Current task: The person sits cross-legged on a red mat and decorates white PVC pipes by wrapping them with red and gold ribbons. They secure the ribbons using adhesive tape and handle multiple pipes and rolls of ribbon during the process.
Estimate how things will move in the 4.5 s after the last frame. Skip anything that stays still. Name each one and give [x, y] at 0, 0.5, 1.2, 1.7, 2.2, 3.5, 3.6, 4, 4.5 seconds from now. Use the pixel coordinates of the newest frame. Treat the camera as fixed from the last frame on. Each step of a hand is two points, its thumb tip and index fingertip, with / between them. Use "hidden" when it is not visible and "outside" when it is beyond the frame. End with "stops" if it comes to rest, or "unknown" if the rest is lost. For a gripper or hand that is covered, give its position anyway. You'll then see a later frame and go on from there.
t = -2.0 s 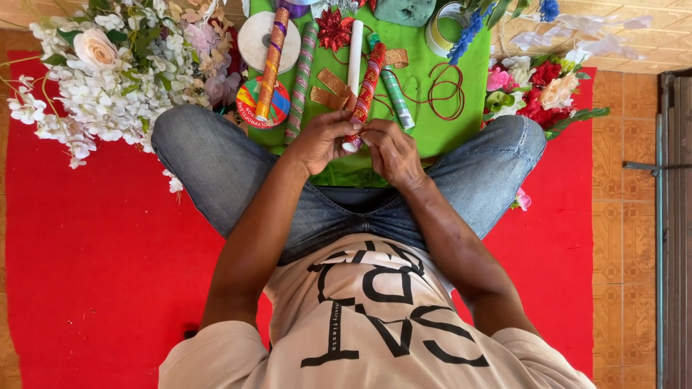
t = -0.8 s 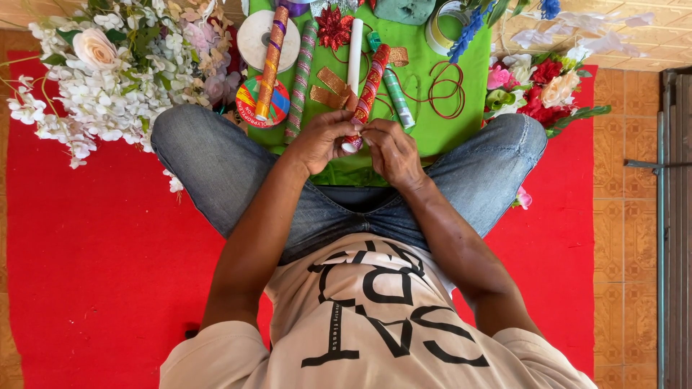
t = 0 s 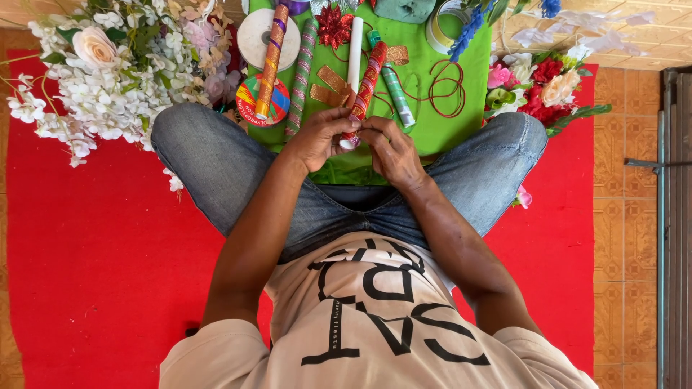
red ribbon-wrapped pipe: [364, 95] [362, 94] [310, 71] [315, 81] [320, 85] [322, 89] [323, 88] [323, 84] [333, 83]
left hand: [361, 126]/[362, 116] [359, 124]/[359, 114] [357, 105]/[342, 83] [365, 110]/[350, 92] [371, 117]/[358, 98] [366, 109]/[362, 96] [363, 107]/[360, 94] [361, 110]/[360, 98] [364, 109]/[349, 96]
right hand: [365, 135]/[356, 134] [364, 137]/[353, 135] [365, 130]/[375, 112] [367, 126]/[378, 113] [373, 120]/[377, 114] [373, 120]/[378, 111] [372, 120]/[377, 111] [377, 118]/[375, 116] [374, 119]/[367, 123]

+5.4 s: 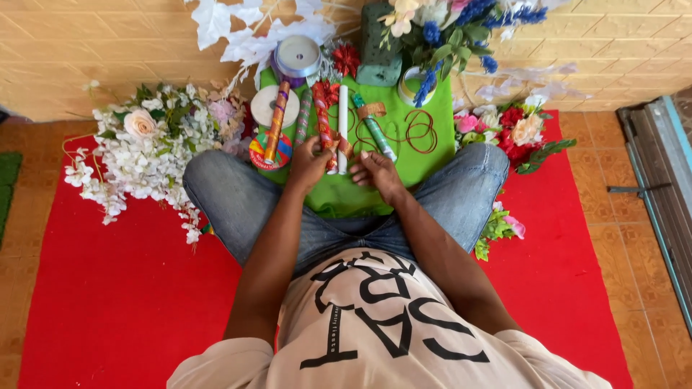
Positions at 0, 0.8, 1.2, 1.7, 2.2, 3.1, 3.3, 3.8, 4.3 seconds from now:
red ribbon-wrapped pipe: [325, 128] [366, 140] [367, 135] [364, 137] [314, 120] [321, 112] stops
short gold glitter ribbon strip: hidden [322, 137] [322, 137] [322, 137] [322, 137] [328, 129] [330, 128] [328, 123] [350, 134]
long gold glitter ribbon strip: [336, 138] [336, 138] [336, 138] [336, 138] [336, 138] [350, 141] [353, 141] [361, 129] [358, 124]
left hand: [334, 151]/[327, 138] [367, 180]/[370, 168] [369, 178]/[372, 168] [375, 183]/[369, 171] [320, 146]/[309, 140] [344, 147]/[341, 136] [336, 142]/[336, 140] [330, 132]/[328, 128] [354, 141]/[353, 139]
right hand: [363, 151]/[355, 159] [372, 144]/[374, 138] [373, 138]/[372, 135] [371, 139]/[370, 137] [341, 163]/[341, 149] [351, 152]/[346, 146] [359, 147]/[355, 142] [367, 144]/[366, 138] [351, 147]/[351, 145]

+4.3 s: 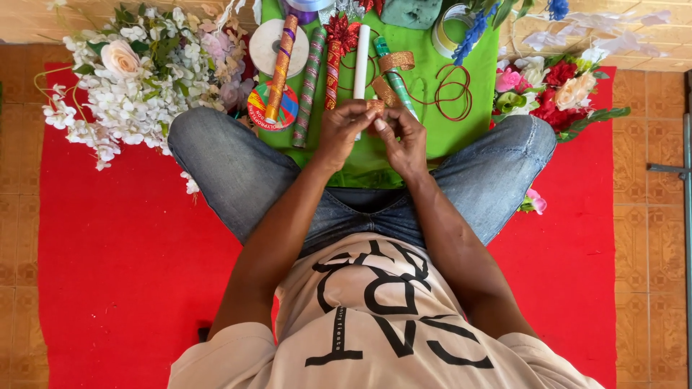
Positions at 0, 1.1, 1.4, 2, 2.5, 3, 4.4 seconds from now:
white PVC pipe: [360, 81] [354, 77] [351, 130] [366, 140] [364, 138] [368, 145] [371, 144]
short gold glitter ribbon strip: [374, 106] [437, 94] [424, 101] [406, 105] stops
long gold glitter ribbon strip: [384, 92] [408, 94] stops
left hand: [377, 112]/[375, 109] [357, 72]/[347, 33] [357, 101]/[369, 106] [378, 111]/[384, 107] [374, 106]/[382, 109] [381, 112]/[390, 113] [402, 96]/[396, 120]
right hand: [372, 120]/[373, 117] [434, 100]/[437, 109] [418, 110]/[423, 113] [407, 109]/[412, 104] [408, 106]/[413, 94] [411, 105]/[414, 102] [407, 107]/[412, 96]

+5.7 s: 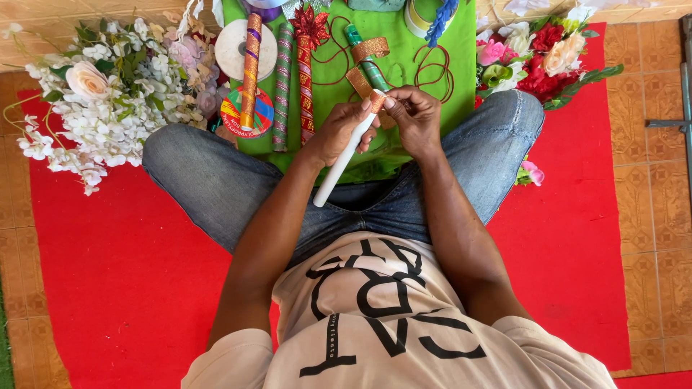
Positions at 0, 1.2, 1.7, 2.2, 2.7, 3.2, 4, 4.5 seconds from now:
white PVC pipe: [348, 148] [345, 149] [348, 146] [346, 148] [337, 141] [339, 134] [344, 130] [342, 126]
short gold glitter ribbon strip: [376, 102] [369, 97] [367, 98] [370, 98] [344, 87] [332, 77] [325, 85] [323, 84]
left hand: [369, 101]/[381, 125] [353, 99]/[360, 105] [348, 97]/[358, 100] [355, 100]/[359, 105] [334, 91]/[337, 94] [318, 82]/[321, 79] [325, 89]/[316, 66] [328, 89]/[314, 62]
right hand: [382, 98]/[383, 97] [385, 97]/[385, 94] [382, 101]/[382, 99] [386, 98]/[386, 97] [368, 110]/[367, 111] [337, 153]/[340, 140] [337, 152]/[348, 137] [334, 149]/[351, 136]

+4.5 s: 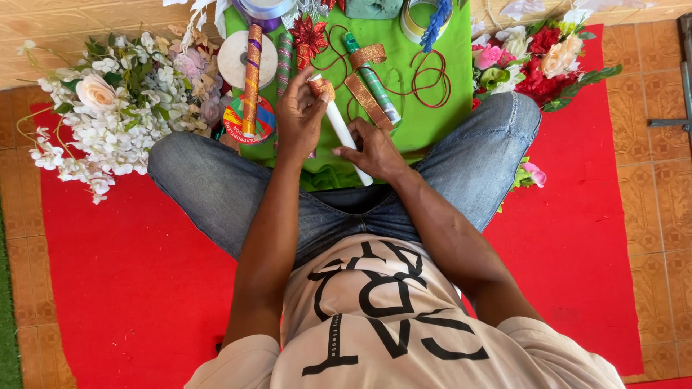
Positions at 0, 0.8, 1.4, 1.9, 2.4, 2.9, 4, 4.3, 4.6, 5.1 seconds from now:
short gold glitter ribbon strip: [322, 90] [316, 95] [315, 99] [313, 101] [312, 100] [313, 102] [322, 94] stops
left hand: [327, 94]/[313, 69] [317, 89]/[309, 69] [317, 89]/[306, 75] [319, 89]/[310, 80] [317, 88]/[309, 81] [327, 95]/[313, 89] [330, 95]/[321, 84] [328, 91]/[322, 81] [317, 91]/[323, 73] [327, 96]/[318, 73]
right hand: [335, 153]/[350, 140] [334, 155]/[349, 141] [337, 153]/[353, 136] [332, 156]/[338, 122] [333, 154]/[340, 124] [334, 161]/[327, 111] [338, 157]/[339, 104] stops

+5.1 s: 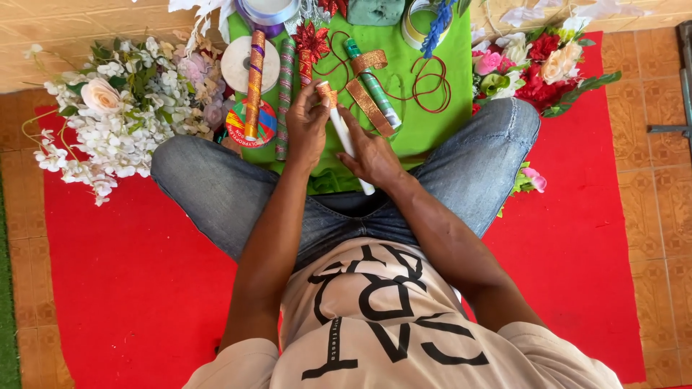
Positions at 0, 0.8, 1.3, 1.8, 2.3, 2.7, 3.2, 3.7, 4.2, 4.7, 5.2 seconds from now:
white PVC pipe: [345, 137] [336, 143] [339, 144] [346, 137] [323, 130] [306, 130] [283, 125] [287, 128] [290, 128] [293, 130] [301, 136]
short gold glitter ribbon strip: [327, 95] [315, 105] [318, 106] [330, 94] [307, 83] [290, 76] [256, 73] [264, 75] [271, 75] [276, 78] [289, 83]
long gold glitter ribbon strip: [370, 107] [370, 107] [370, 107] [370, 107] [370, 107] [370, 107] [370, 107] [363, 105] [351, 118] stops
left hand: [328, 100]/[320, 77] [311, 94]/[308, 93] [315, 94]/[311, 94] [336, 103]/[335, 98] [313, 91]/[310, 87] [293, 84]/[294, 79] [260, 79]/[268, 83] [265, 81]/[275, 81] [271, 82]/[279, 83] [276, 85]/[280, 85] [290, 91]/[292, 91]
right hand: [341, 157]/[341, 109] [334, 160]/[329, 112] [338, 162]/[331, 116] [339, 155]/[342, 106] [332, 150]/[342, 106] [419, 99]/[418, 86] [369, 144]/[376, 123] [384, 123]/[380, 122] [363, 126]/[367, 126] [425, 71]/[424, 67] [416, 61]/[426, 36]

